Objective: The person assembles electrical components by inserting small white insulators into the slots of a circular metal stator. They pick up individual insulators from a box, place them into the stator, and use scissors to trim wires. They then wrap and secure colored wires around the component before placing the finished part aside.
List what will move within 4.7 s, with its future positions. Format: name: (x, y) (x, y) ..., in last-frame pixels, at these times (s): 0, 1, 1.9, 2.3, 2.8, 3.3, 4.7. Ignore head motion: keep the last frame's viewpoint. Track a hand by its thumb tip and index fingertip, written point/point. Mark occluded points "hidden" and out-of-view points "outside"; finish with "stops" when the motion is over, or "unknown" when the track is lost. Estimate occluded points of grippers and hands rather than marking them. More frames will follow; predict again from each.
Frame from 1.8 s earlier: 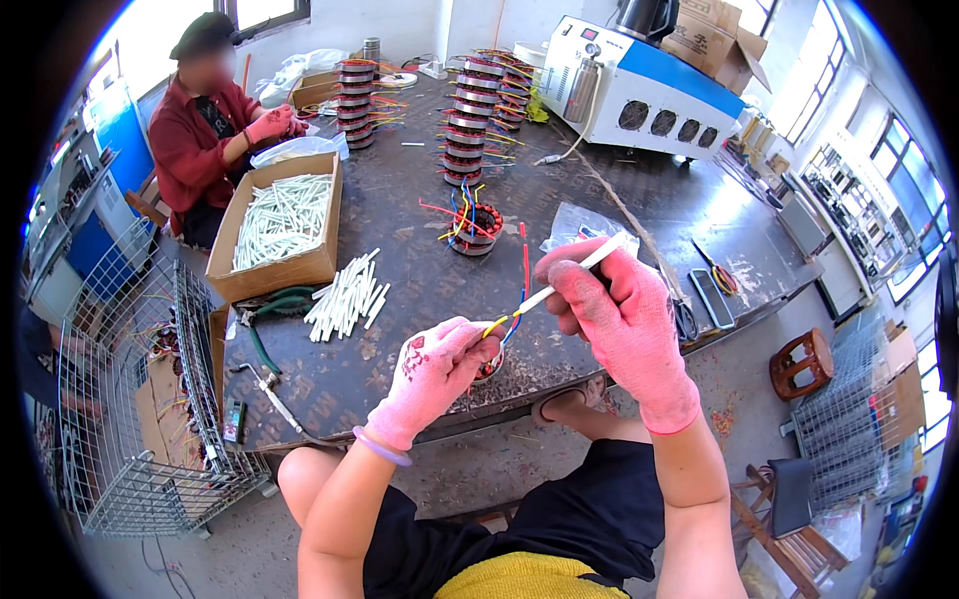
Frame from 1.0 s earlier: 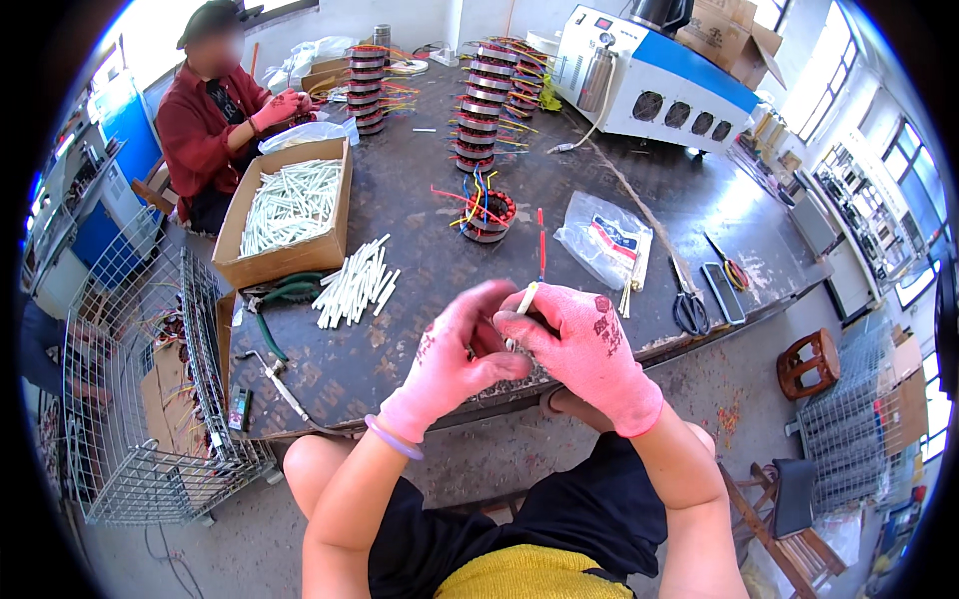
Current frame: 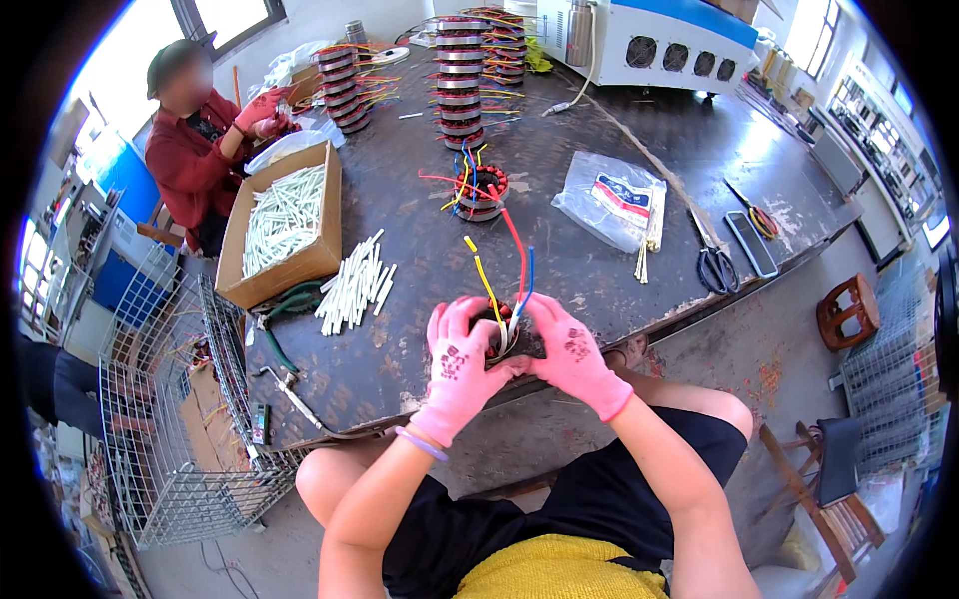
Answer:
stator ring with red coils and colored leads: (501, 332) (475, 333) stops
long white insulating sleeve: (502, 332) (445, 311) (468, 320) (482, 326) (492, 317) (482, 325) (449, 316)
left hand: (512, 355)/(496, 330) (469, 325)/(462, 302) (475, 303)/(484, 299) (486, 303)/(497, 294) (481, 297)/(484, 280) (475, 297)/(477, 285) (448, 310)/(454, 308)
right hand: (515, 362)/(520, 302) (500, 362)/(497, 320) (481, 339)/(487, 324) (488, 343)/(497, 331) (491, 335)/(502, 325) (505, 355)/(503, 332) (509, 377)/(507, 344)

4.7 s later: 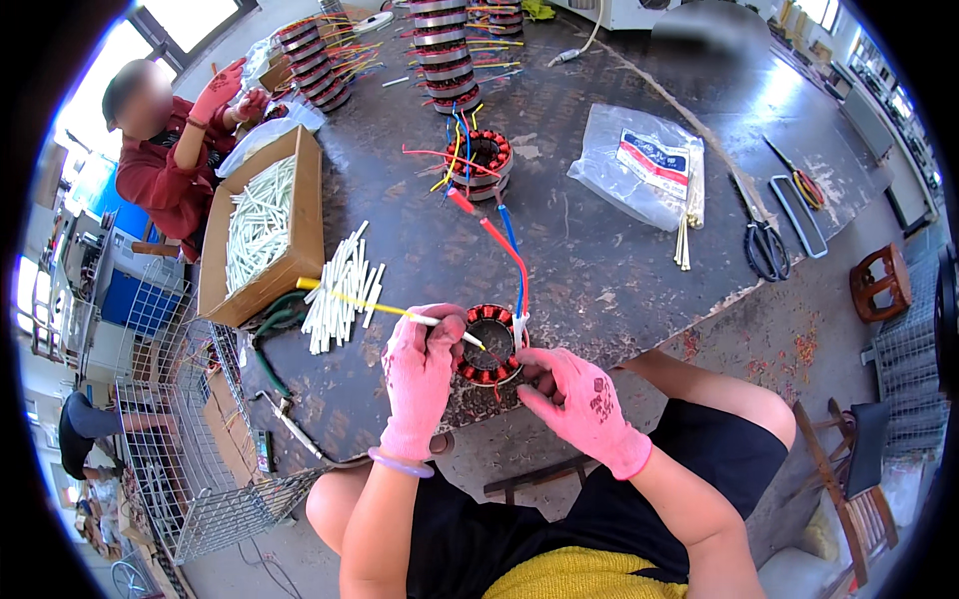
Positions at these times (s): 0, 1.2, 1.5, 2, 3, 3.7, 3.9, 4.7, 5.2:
stator ring with red coils and colored leads: (487, 346) (498, 363) (496, 364) (493, 357) (487, 344) stops
long white insulating sleeve: (447, 328) hidden hidden hidden (498, 356) stops
short white insulating sleeve: hidden hidden hidden hidden hidden (406, 320) (502, 428) (508, 415) (498, 383)
left hand: (445, 320)/(453, 315) (488, 326)/(503, 303) (507, 334)/(517, 306) (501, 339)/(526, 328) (379, 310)/(368, 300) (402, 350)/(383, 339) (490, 456)/(466, 442) (479, 392)/(493, 366) (485, 379)/(484, 351)
right hand: (524, 394)/(520, 356) (510, 359)/(511, 343) (513, 356)/(509, 331) (512, 362)/(527, 345) (532, 429)/(529, 402) (513, 460)/(501, 439) (499, 452)/(483, 435) (510, 433)/(509, 434) (503, 404)/(512, 392)

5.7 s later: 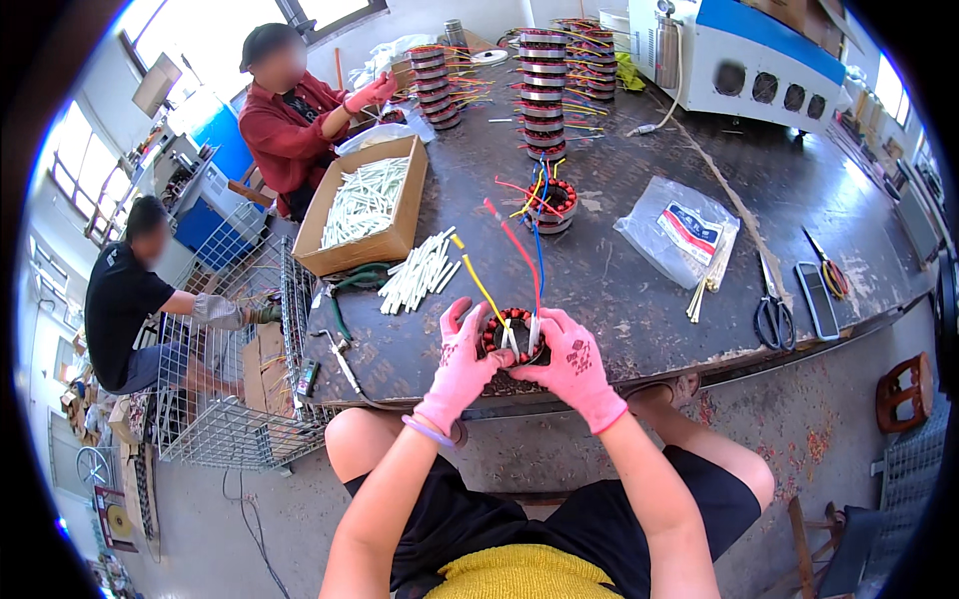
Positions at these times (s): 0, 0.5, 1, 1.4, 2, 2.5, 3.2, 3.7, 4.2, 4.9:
left hand: (505, 357)/(486, 306) (492, 364)/(494, 319) (511, 387)/(493, 350) (510, 388)/(500, 351) (512, 377)/(504, 335) (516, 380)/(512, 344) (505, 378)/(504, 363) (515, 378)/(514, 360) (522, 371)/(502, 360) (525, 424)/(538, 405)
right hand: (516, 374)/(532, 322) (538, 338)/(534, 324) (515, 357)/(515, 347) (511, 358)/(520, 349) (525, 347)/(531, 337) (527, 347)/(529, 338) (531, 348)/(526, 333) (549, 359)/(540, 347) (531, 360)/(526, 349) (524, 363)/(524, 353)

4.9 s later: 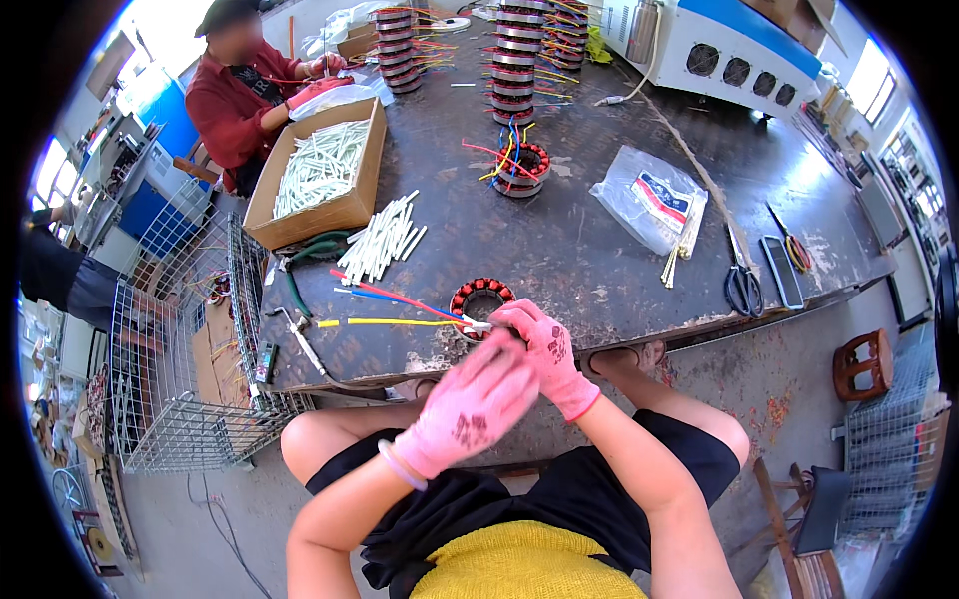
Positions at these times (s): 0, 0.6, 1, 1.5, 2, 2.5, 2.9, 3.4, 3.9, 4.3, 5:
white cable tie: hidden hidden hidden hidden (668, 291) (681, 318) (549, 391) (528, 394) (517, 381) (502, 325) (510, 345)
left hand: (507, 394)/(521, 374) (469, 340)/(469, 328) (458, 340)/(472, 316) (464, 349)/(476, 334) (469, 347)/(480, 332) (479, 348)/(485, 332) (480, 352)/(487, 333) (483, 354)/(490, 333) (488, 350)/(490, 334) (488, 343)/(497, 319) (488, 351)/(506, 330)
right hand: (500, 331)/(499, 320) (493, 348)/(492, 326) (501, 344)/(502, 324) (671, 294)/(670, 285) (664, 333)/(667, 312) (669, 344)/(671, 330) (573, 434)/(572, 423) (542, 452)/(528, 431) (526, 427)/(512, 405) (519, 376)/(507, 370) (511, 357)/(505, 366)

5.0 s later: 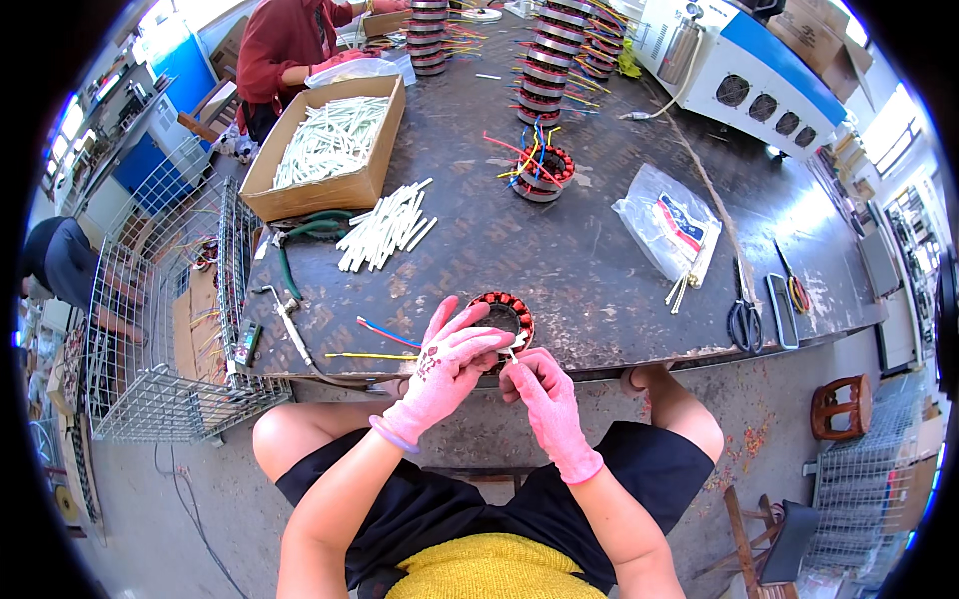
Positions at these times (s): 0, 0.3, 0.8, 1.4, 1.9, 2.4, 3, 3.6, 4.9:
white cable tie: (512, 356) (511, 356) (512, 359) (513, 363) (525, 345) (535, 343) (496, 294) hidden (564, 334)
left hand: (486, 359)/(509, 340) (487, 359)/(509, 339) (497, 355)/(512, 340) (501, 348)/(511, 338) (515, 351)/(520, 335) (508, 346)/(511, 328) (497, 361)/(505, 347) (482, 352)/(493, 341) (500, 360)/(507, 344)
right hand: (513, 369)/(505, 377) (514, 368)/(505, 375) (506, 358)/(509, 360) (550, 334)/(548, 320) (539, 340)/(539, 331) (521, 341)/(518, 333) (502, 310)/(506, 317) (683, 313)/(682, 302) (566, 467)/(573, 450)

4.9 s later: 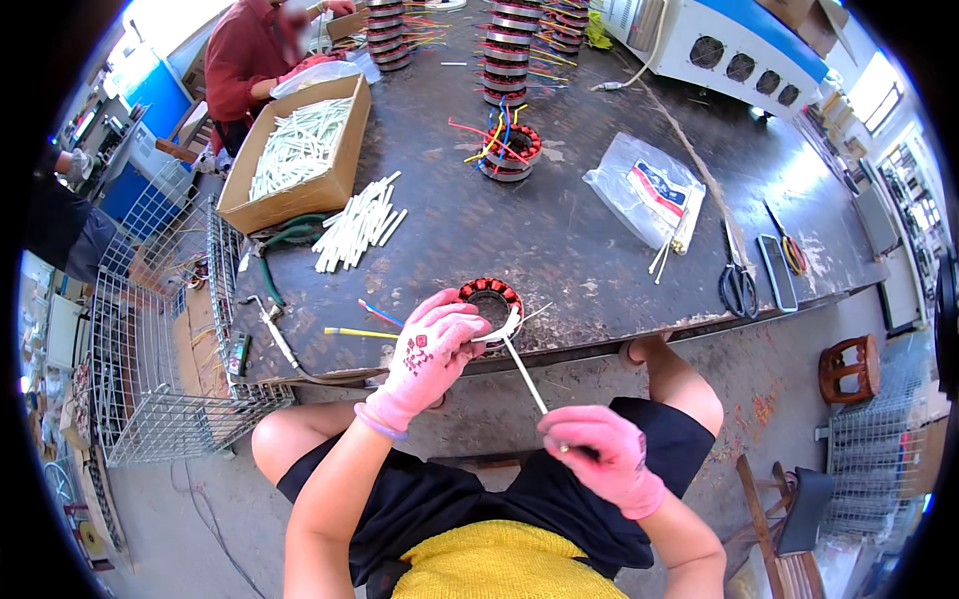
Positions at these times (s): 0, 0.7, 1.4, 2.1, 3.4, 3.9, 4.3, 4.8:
white cable tie: (532, 388) (520, 401) (512, 407) (511, 405) (500, 350) (497, 354) (504, 359) (513, 366)
right hand: (550, 450)/(554, 433) (526, 461)/(530, 450) (515, 469)/(521, 458) (513, 470)/(518, 457) (503, 365)/(493, 373) (497, 343)/(487, 361) (502, 349)/(505, 329) (526, 340)/(522, 315)

